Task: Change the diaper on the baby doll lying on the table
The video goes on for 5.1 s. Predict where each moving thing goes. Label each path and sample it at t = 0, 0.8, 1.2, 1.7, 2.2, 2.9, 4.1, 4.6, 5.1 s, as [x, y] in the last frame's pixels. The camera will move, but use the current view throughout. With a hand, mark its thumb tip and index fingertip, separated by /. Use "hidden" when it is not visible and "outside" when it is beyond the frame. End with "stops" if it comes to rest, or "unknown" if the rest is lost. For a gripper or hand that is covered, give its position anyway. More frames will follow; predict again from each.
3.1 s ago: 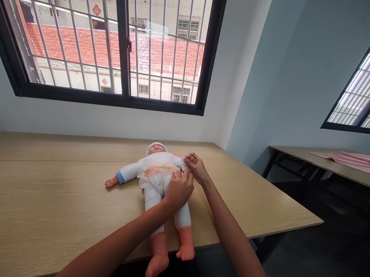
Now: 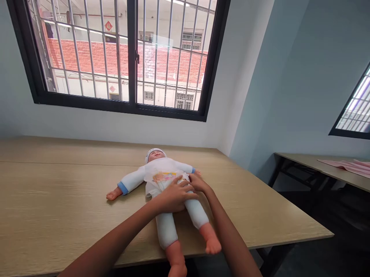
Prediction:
baby doll in white outfit: [165, 185] [165, 184] [167, 175] [167, 173] [169, 174] [165, 177] [164, 187] stops
white printed diaper: [164, 182] [165, 181] [167, 172] [169, 171] [171, 172] [167, 175] [168, 180] stops
left hand: [190, 203]/[194, 197] [144, 183]/[142, 184] unknown
right hand: [186, 184]/[187, 183] [151, 211]/[164, 191] [169, 192]/[177, 172] [174, 179]/[180, 168] [177, 184]/[182, 171] [167, 197]/[177, 176] [148, 182]/[148, 181] [144, 181]/[150, 175] [144, 178]/[150, 174]

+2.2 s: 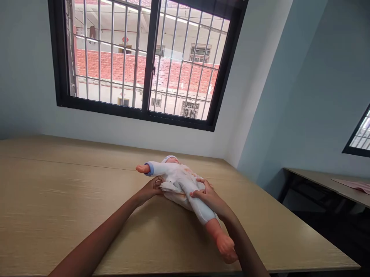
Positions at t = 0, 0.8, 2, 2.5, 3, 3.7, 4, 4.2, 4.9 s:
baby doll in white outfit: [184, 183] [180, 186] [180, 196] stops
white printed diaper: [184, 181] [181, 184] [180, 189] [181, 190] [180, 192] stops
left hand: [167, 194]/[170, 184] [159, 175]/[167, 184] [160, 182]/[162, 173] [162, 180]/[159, 176] [163, 179]/[163, 172] [168, 185]/[170, 180] [171, 188]/[167, 192] stops
right hand: [192, 195]/[195, 181] [182, 207]/[190, 186] [161, 190]/[161, 189] [158, 188]/[163, 183] [158, 185]/[164, 182] [168, 178]/[168, 182] [174, 177]/[175, 180] [176, 179]/[178, 182] [183, 180]/[181, 177]

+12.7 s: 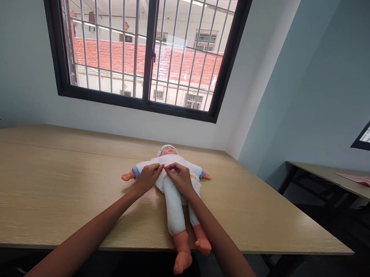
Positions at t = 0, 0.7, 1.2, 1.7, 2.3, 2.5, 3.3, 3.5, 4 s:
right hand: [166, 169]/[165, 170] [165, 171]/[164, 172] [166, 171]/[164, 171] [166, 170]/[165, 170] [165, 171]/[166, 170] [166, 170]/[170, 167] [167, 172]/[175, 168] stops

